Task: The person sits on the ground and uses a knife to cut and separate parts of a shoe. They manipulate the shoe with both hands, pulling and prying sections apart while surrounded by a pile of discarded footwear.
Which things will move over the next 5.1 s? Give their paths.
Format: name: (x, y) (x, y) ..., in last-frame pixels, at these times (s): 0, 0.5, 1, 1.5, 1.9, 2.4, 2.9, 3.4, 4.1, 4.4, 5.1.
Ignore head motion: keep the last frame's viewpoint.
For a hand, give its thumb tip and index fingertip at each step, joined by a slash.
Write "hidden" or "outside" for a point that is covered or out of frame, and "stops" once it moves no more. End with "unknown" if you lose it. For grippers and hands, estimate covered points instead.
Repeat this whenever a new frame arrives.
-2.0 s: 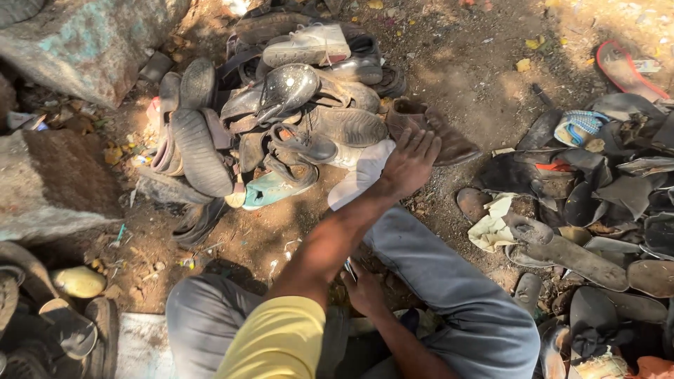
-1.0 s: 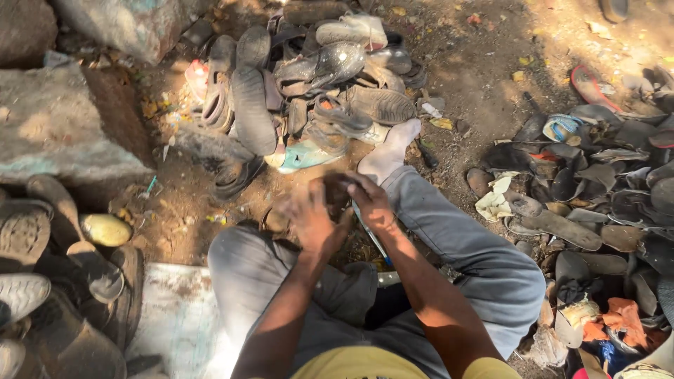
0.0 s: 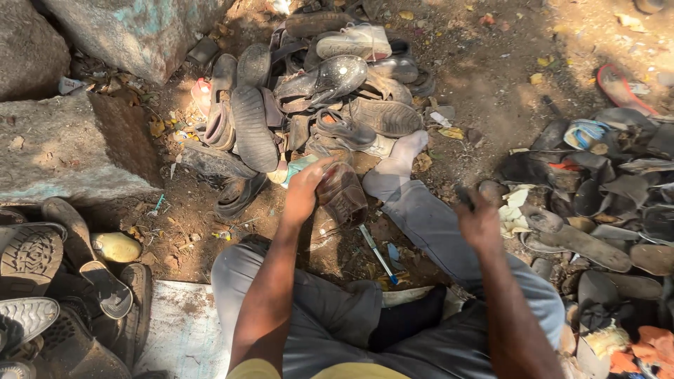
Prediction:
brown leather ankle boot: (339, 193) (350, 217) (353, 214) (363, 216) (363, 212) (321, 196) (311, 201) (307, 201) (304, 204) (309, 204) (331, 220)
dark-handled knife: (463, 198) (393, 250) (407, 255) (426, 229) (426, 229) (392, 238) (300, 242) (287, 237) (297, 221) (329, 227) (350, 182)
left hand: (319, 170)/(334, 160) (349, 195)/(360, 182) (362, 207)/(372, 196) (364, 206)/(374, 196) (365, 209)/(376, 200) (287, 190)/(290, 176) (252, 187)/(261, 188) (258, 186)/(272, 190) (288, 182)/(276, 168) (327, 217)/(297, 160) (352, 202)/(344, 195)
right hand: (457, 206)/(460, 193) (400, 267)/(405, 250) (426, 269)/(430, 248) (443, 243)/(438, 223) (437, 239)/(429, 227) (398, 251)/(399, 247) (323, 263)/(326, 244) (307, 259)/(311, 243) (317, 235)/(316, 226) (347, 230)/(337, 227) (366, 172)/(369, 170)

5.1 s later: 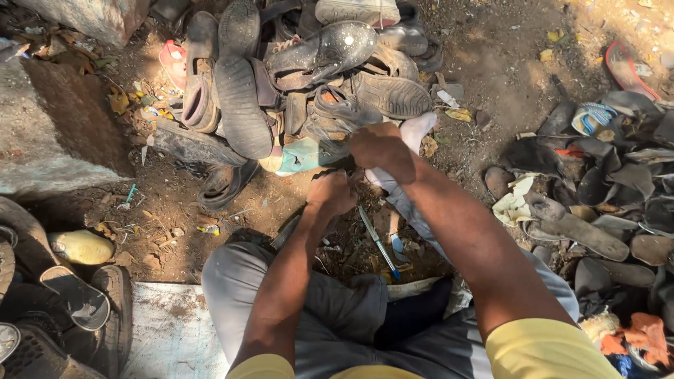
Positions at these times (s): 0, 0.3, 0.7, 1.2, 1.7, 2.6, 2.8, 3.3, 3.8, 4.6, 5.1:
brown leather ankle boot: (329, 211) (322, 204) (318, 196) (305, 215) (297, 214) (298, 206) (296, 207) (297, 208) (315, 205) (313, 187) (315, 186)
dark-handled knife: (353, 172) (372, 168) (359, 194) (367, 188) (365, 191) (368, 202) (371, 190) (367, 190) (367, 239) (333, 226) (326, 214)
left hand: (352, 191)/(341, 183) (349, 170)/(334, 180) (344, 165)/(333, 172) (348, 201)/(339, 189) (353, 194)/(345, 196) (351, 186)/(339, 184) (352, 184)/(341, 189) (350, 182)/(339, 190) (307, 202)/(293, 194) (295, 189)/(274, 163) (296, 192)/(275, 159)
right hand: (367, 158)/(369, 156) (379, 172)/(383, 171) (358, 204)/(362, 195) (375, 187)/(387, 188) (369, 187)/(376, 186) (372, 214)/(375, 203) (380, 201)/(380, 197) (375, 201)/(374, 192) (368, 252)/(368, 241) (339, 247)/(341, 227) (338, 232)/(339, 213)

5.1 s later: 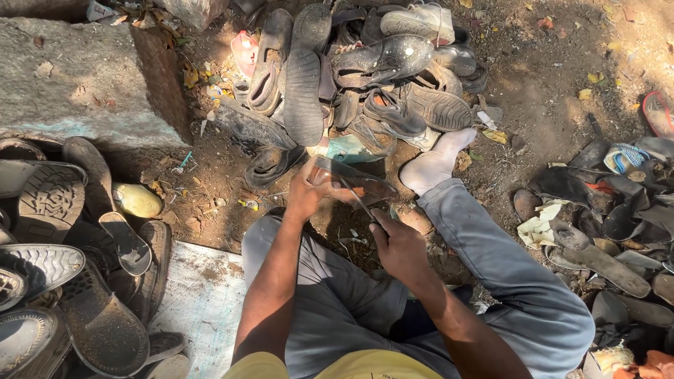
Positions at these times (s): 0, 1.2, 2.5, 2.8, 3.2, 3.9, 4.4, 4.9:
brown leather ankle boot: (353, 183) (353, 192) (346, 205) (347, 198) (345, 197) (344, 195) (327, 171) (347, 194)
dark-handled knife: (364, 208) (370, 212) (359, 193) (353, 205) (357, 197) (352, 203) (361, 183) (390, 199)
left hand: (335, 186)/(320, 152) (326, 176)/(336, 163) (331, 188)/(335, 186) (325, 178)/(325, 180) (329, 181)/(323, 169) (324, 173)/(325, 171) (300, 173)/(313, 139) (354, 192)/(361, 157)
right hand: (373, 227)/(376, 211) (378, 235)/(377, 216) (371, 208)/(368, 203) (359, 218)/(355, 207) (367, 204)/(364, 197) (354, 214)/(353, 202) (375, 200)/(366, 187) (396, 217)/(393, 205)

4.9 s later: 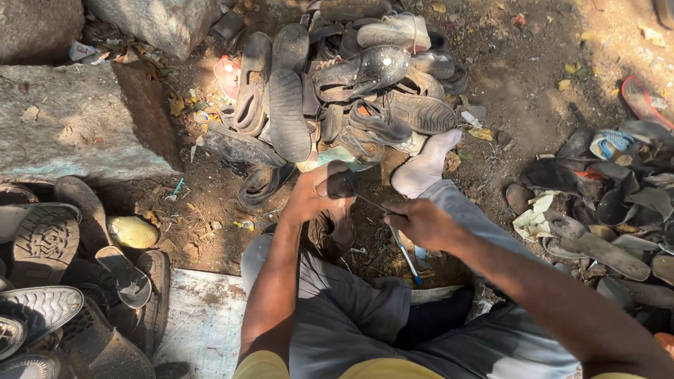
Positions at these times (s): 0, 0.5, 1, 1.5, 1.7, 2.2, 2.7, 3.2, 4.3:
brown leather ankle boot: (337, 205) (340, 212) (329, 207) (316, 212) (326, 207) (327, 204) (314, 195) (321, 202) (347, 197)
dark-handled knife: (379, 206) (373, 202) (339, 210) (323, 212) (335, 193) (319, 200) (312, 191) (306, 199) (345, 207)
left hand: (343, 203)/(347, 168) (342, 207)/(348, 178) (331, 188)/(330, 164) (318, 184)/(316, 163) (315, 177)/(310, 163) (313, 173)/(303, 167) (305, 173)/(293, 165) (296, 165)/(292, 165) (327, 175)/(324, 172)
right hand: (387, 223)/(383, 212) (380, 211)/(377, 210) (339, 223)/(341, 215) (334, 225)/(332, 212) (335, 200)/(334, 193) (317, 222)/(319, 204) (317, 217)/(317, 195) (299, 222)/(306, 191) (358, 215)/(354, 199)

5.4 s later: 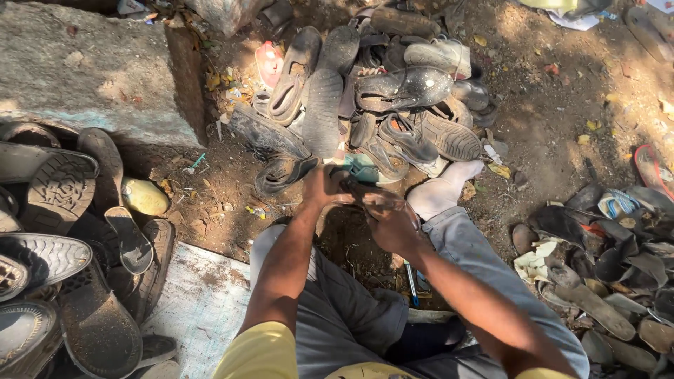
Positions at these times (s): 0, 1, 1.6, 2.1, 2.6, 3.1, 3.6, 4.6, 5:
brown leather ankle boot: (369, 198) (378, 201) (375, 206) (366, 199) (380, 197) (378, 210) (368, 212) (368, 206) (354, 194)
dark-handled knife: (361, 202) (369, 178) (346, 209) (371, 207) (370, 179) (351, 204) (366, 225) (348, 217) hidden
left hand: (351, 173)/(341, 170) (356, 179)/(350, 173) (354, 171)/(342, 176) (347, 168)/(345, 169) (354, 179)/(343, 167) (351, 177)/(339, 181) (352, 200)/(351, 197) (342, 191)/(328, 191) (339, 178)/(330, 181)
right hand: (370, 222)/(364, 206) (382, 178)/(377, 179) (340, 236)/(352, 210) (384, 218)/(379, 200) (383, 188)/(371, 177) (349, 229)/(351, 206) (377, 244)/(374, 230) (339, 242)/(355, 216) (324, 206)/(341, 189)

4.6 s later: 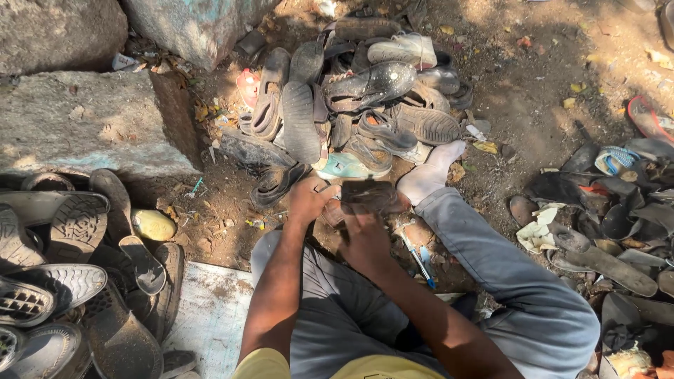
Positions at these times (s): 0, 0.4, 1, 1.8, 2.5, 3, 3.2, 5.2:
brown leather ankle boot: (363, 198) (346, 189) (357, 182) (385, 193) (391, 173) (396, 212) (415, 232) hidden
dark-handled knife: (343, 211) hidden hidden hidden hidden hidden hidden (398, 269)
left hand: (336, 189)/(324, 192) (329, 177)/(323, 182) (332, 163)/(328, 178) (366, 169)/(364, 180) (373, 103)/(368, 121) (374, 108)/(370, 121) (373, 104)/(369, 119) (144, 281)/(147, 281)
right hand: (339, 235)/(350, 209) (320, 205)/(332, 186) (330, 200)/(341, 189) (372, 224)/(387, 204) (384, 219)/(386, 212) (425, 277)/(434, 261) (448, 296)/(459, 283) (402, 275)/(407, 265)

